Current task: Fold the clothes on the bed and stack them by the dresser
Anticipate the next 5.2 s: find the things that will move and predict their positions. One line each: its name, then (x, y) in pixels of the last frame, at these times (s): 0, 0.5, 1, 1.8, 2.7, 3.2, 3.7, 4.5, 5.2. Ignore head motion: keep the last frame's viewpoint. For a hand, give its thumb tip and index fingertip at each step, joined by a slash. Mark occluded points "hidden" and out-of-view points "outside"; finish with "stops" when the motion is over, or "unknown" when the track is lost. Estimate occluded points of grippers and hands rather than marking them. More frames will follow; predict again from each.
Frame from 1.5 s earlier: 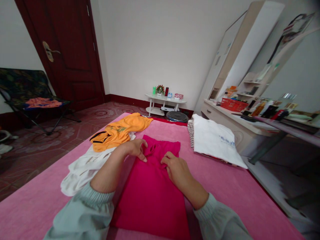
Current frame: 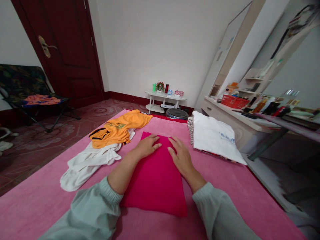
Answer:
magenta shirt: (158, 170) (156, 168) (155, 171) (153, 170) (154, 168) (154, 149) (163, 168) (167, 168) (158, 157)
left hand: (159, 143)/(159, 139) (153, 155)/(149, 142) (135, 173)/(133, 166) (133, 168)/(129, 170) (127, 183)/(123, 180) (171, 201)/(177, 189) (144, 166)/(141, 166) (153, 190)/(159, 183) (166, 200)/(171, 203)
right hand: (171, 148)/(169, 140) (169, 154)/(174, 144) (175, 185)/(171, 188) (148, 134)/(145, 134) (146, 138)/(147, 136) (174, 131)/(173, 129) (183, 161)/(183, 153) (173, 168)/(175, 157) (145, 160)/(151, 151)

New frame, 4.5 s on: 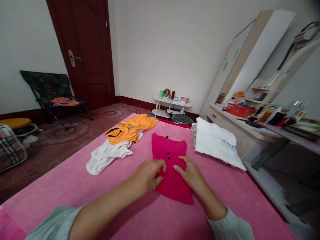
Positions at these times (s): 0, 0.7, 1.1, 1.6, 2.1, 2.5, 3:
magenta shirt: (170, 165) (163, 155) (165, 161) (167, 159) (213, 123) (213, 137) (211, 138)
left hand: (159, 180)/(163, 175) (169, 188)/(173, 191) (155, 153)/(156, 155) (157, 146)/(158, 142) stops
right hand: (176, 165)/(178, 157) (152, 157)/(157, 150) (164, 152)/(162, 156) (168, 150)/(165, 155) (211, 117)/(212, 122) (215, 128)/(216, 131) (216, 134)/(221, 129)

